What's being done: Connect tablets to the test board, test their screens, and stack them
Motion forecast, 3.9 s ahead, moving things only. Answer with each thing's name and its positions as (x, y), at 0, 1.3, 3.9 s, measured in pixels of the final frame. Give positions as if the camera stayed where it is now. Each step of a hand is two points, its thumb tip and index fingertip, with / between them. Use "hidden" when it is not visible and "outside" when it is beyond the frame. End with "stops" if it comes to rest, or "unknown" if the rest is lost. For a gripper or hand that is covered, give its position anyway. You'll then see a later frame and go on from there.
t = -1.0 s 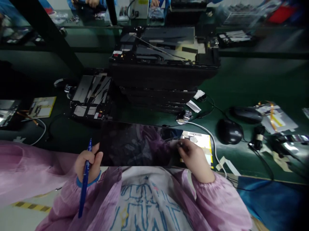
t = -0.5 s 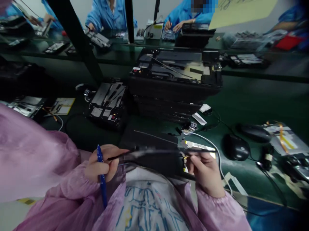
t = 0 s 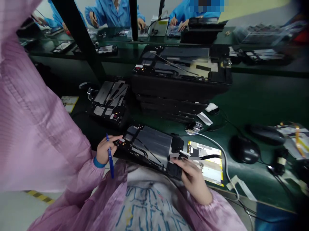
blue pen: (110, 156) (148, 162) (125, 154)
left hand: (116, 142)/(112, 151) (169, 166)/(171, 169) (121, 156)/(119, 148)
right hand: (181, 167)/(170, 161) (200, 119)/(197, 120) (143, 144)/(146, 142)

